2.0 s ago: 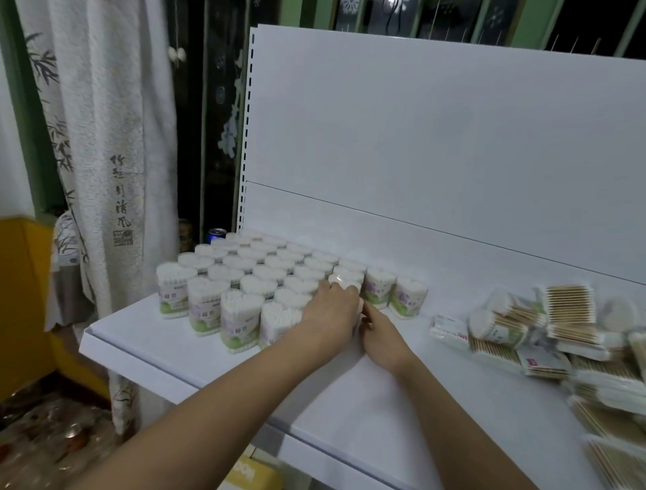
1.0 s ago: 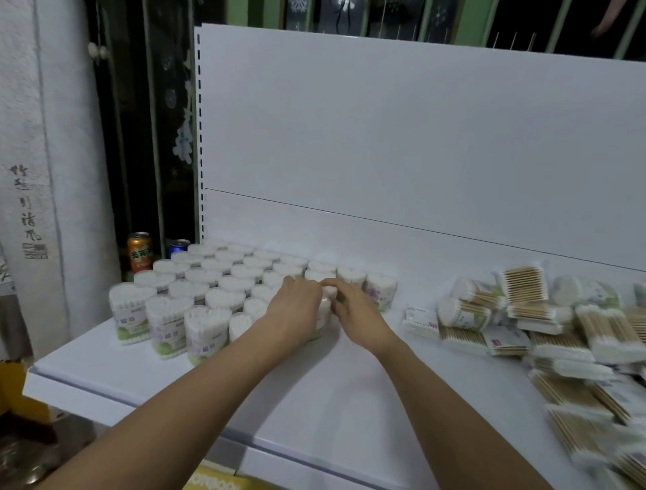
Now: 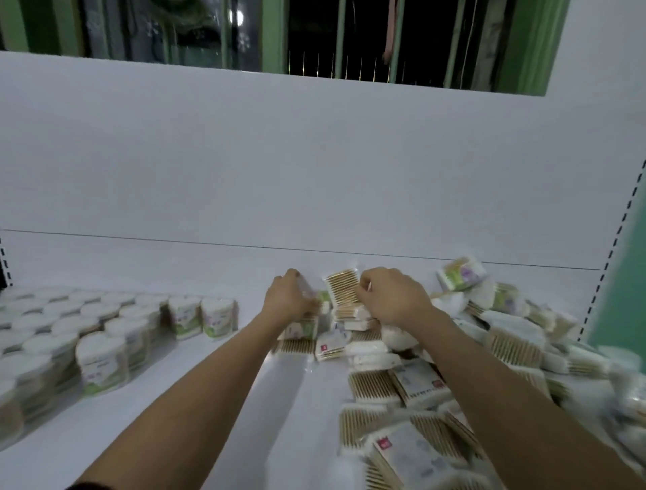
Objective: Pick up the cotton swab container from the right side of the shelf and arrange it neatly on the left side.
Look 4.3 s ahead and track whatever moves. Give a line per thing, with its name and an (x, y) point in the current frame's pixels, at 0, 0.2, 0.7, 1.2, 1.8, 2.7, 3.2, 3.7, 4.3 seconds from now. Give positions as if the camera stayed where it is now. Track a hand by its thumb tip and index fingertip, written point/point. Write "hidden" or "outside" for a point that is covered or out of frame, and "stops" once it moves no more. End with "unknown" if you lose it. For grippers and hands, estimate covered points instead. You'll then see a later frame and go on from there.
heart-shaped cotton swab container: (316, 302) (314, 301) (300, 288) (225, 312) (82, 386) (83, 392) (81, 382) (72, 388) (72, 388)
left hand: (319, 299)/(299, 276) (319, 302)/(300, 283) (296, 306)/(291, 265) (224, 287)/(206, 274) (88, 381)/(102, 338) (80, 387)/(80, 373) (61, 380)/(67, 365) (192, 374)/(201, 335) (394, 471)/(379, 411)
right hand: (358, 284)/(364, 296) (359, 287)/(363, 297) (316, 290)/(316, 279) (227, 339)/(248, 300) (151, 395)/(156, 379) (146, 393)/(152, 359) (125, 388)/(110, 331) (230, 352)/(223, 371) (418, 416)/(417, 425)

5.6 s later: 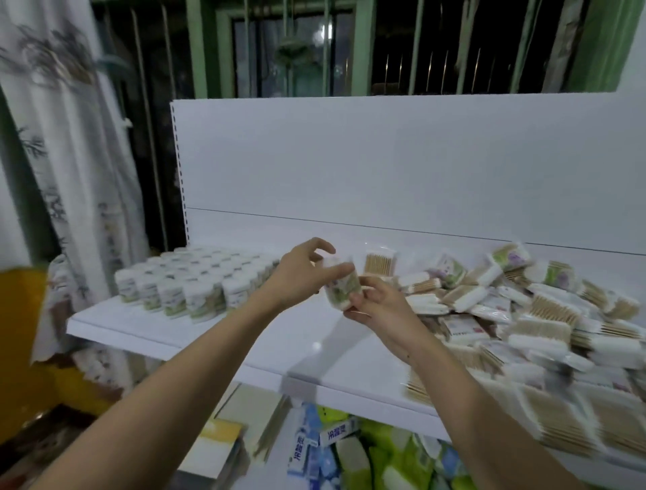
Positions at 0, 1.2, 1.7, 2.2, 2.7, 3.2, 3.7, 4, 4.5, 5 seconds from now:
heart-shaped cotton swab container: (341, 284) hidden (225, 306) stops
heart-shaped cotton swab container: (366, 286) (366, 286) (366, 286) (366, 284) (351, 258) (304, 256) (282, 277) stops
left hand: (350, 264)/(337, 254) (241, 307)/(236, 285) (335, 279)/(338, 266) (359, 284)/(358, 268) (346, 249)/(347, 238) (303, 251)/(303, 231) (282, 270)/(287, 259) (279, 274)/(286, 260) (312, 252)/(311, 248) (397, 252)/(397, 244)
right hand: (351, 294)/(350, 284) (267, 316)/(272, 311) (363, 270)/(368, 279) (386, 265)/(388, 272) (359, 258)/(357, 246) (308, 263)/(307, 256) (298, 301)/(294, 298) (299, 303)/(296, 302) (320, 266)/(317, 273) (430, 247)/(433, 258)

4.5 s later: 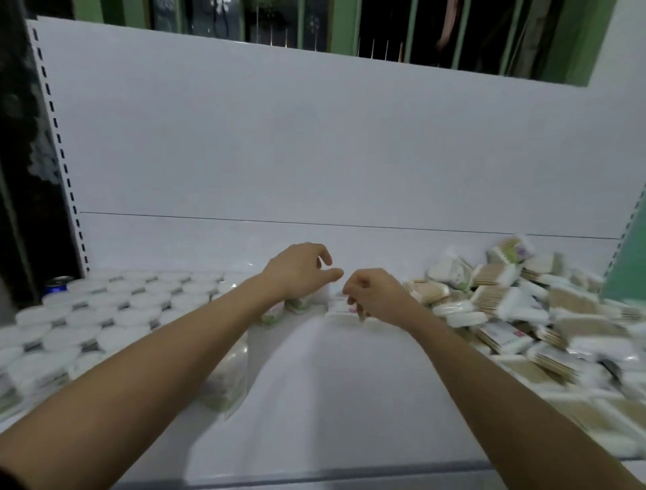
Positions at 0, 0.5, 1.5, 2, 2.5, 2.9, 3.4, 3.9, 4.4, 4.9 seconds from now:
heart-shaped cotton swab container: (450, 272) (450, 272) (425, 244) (344, 265) (275, 312) (272, 313) (270, 324) (273, 312) stops
heart-shaped cotton swab container: (510, 250) (510, 250) (510, 250) (510, 250) (510, 250) (510, 250) (510, 250) (510, 250) (503, 250) (492, 248)
left hand: (343, 270)/(330, 263) (449, 259)/(440, 249) (456, 242)/(443, 214) (376, 264)/(361, 235) (284, 317)/(281, 284) (270, 317)/(270, 289) (314, 305)/(294, 288) (457, 260)/(448, 253) (535, 255)/(521, 235) (542, 254)/(517, 236)
right hand: (348, 287)/(346, 297) (482, 251)/(486, 262) (468, 243)/(457, 235) (372, 279)/(368, 265) (317, 334)/(308, 325) (316, 336)/(307, 332) (325, 324)/(318, 322) (472, 269)/(476, 283) (581, 251)/(585, 261) (564, 247)/(561, 253)

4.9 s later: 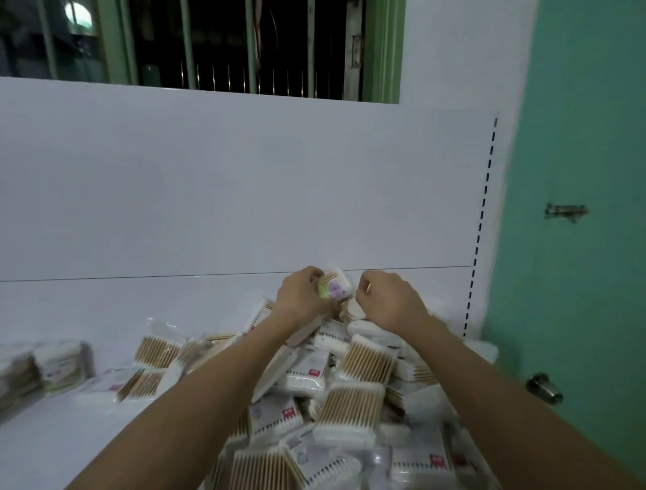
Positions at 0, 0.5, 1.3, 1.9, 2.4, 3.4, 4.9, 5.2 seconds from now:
heart-shaped cotton swab container: (332, 286) (300, 261) (8, 376) outside outside hidden outside outside
heart-shaped cotton swab container: (365, 305) (365, 305) (365, 305) (365, 305) (365, 305) (362, 308) (221, 335) (72, 419)
left hand: (342, 297)/(325, 275) (301, 280)/(287, 257) outside outside outside (327, 325)/(328, 307) (185, 369)/(195, 349) (36, 445)/(69, 363)
right hand: (362, 287)/(364, 294) (309, 267)/(301, 261) outside/(22, 372) outside outside (373, 315)/(378, 334) (213, 331)/(238, 309) (44, 441)/(88, 382)

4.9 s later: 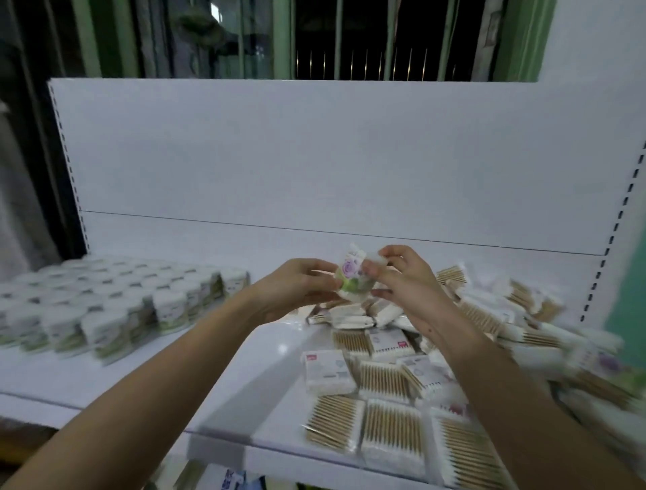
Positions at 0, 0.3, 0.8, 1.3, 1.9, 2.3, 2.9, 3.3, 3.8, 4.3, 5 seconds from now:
heart-shaped cotton swab container: (357, 273) (270, 306) (153, 323) (138, 327) (132, 319) (126, 315) stops
heart-shaped cotton swab container: (604, 372) hidden hidden hidden hidden hidden hidden (628, 373) outside (473, 301) (117, 324)
left hand: (340, 287)/(343, 277) (266, 309)/(274, 269) (137, 331)/(159, 299) (129, 329)/(152, 299) (147, 316)/(164, 286) (218, 299)/(227, 288) (507, 350)/(511, 336) outside/(592, 329) outside/(613, 294) (466, 331)/(458, 260) (152, 332)/(162, 293)
right hand: (361, 264)/(375, 253) (262, 311)/(278, 285) (153, 325)/(167, 302) (197, 345)/(202, 343) (200, 344)/(203, 339) (237, 301)/(236, 317) (548, 331)/(556, 358) outside outside (484, 300)/(472, 293) (185, 326)/(187, 320)

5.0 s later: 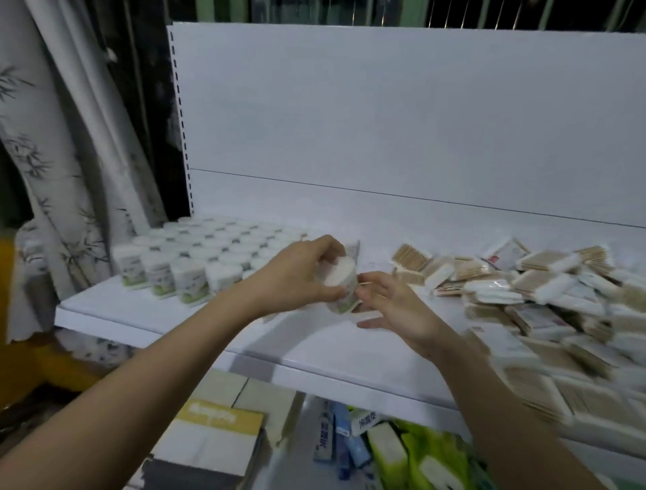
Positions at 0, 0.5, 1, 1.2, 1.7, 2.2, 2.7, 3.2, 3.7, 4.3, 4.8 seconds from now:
heart-shaped cotton swab container: (340, 283) (295, 302) (291, 297) (294, 291) stops
heart-shaped cotton swab container: outside outside outside outside outside outside outside outside (416, 253) (350, 262) (345, 258)
left hand: (346, 293)/(345, 255) (306, 302)/(310, 274) (294, 304)/(301, 277) (301, 305)/(308, 264) (438, 268)/(438, 253) outside outside outside (429, 257)/(417, 230) (346, 257)/(349, 241) (347, 260)/(345, 234)
right hand: (358, 289)/(353, 283) (352, 308)/(343, 305) (354, 310)/(343, 310) (352, 312)/(341, 309) (449, 271)/(447, 285) outside outside outside (435, 250)/(435, 245) (367, 286)/(365, 273) (381, 291)/(375, 277)

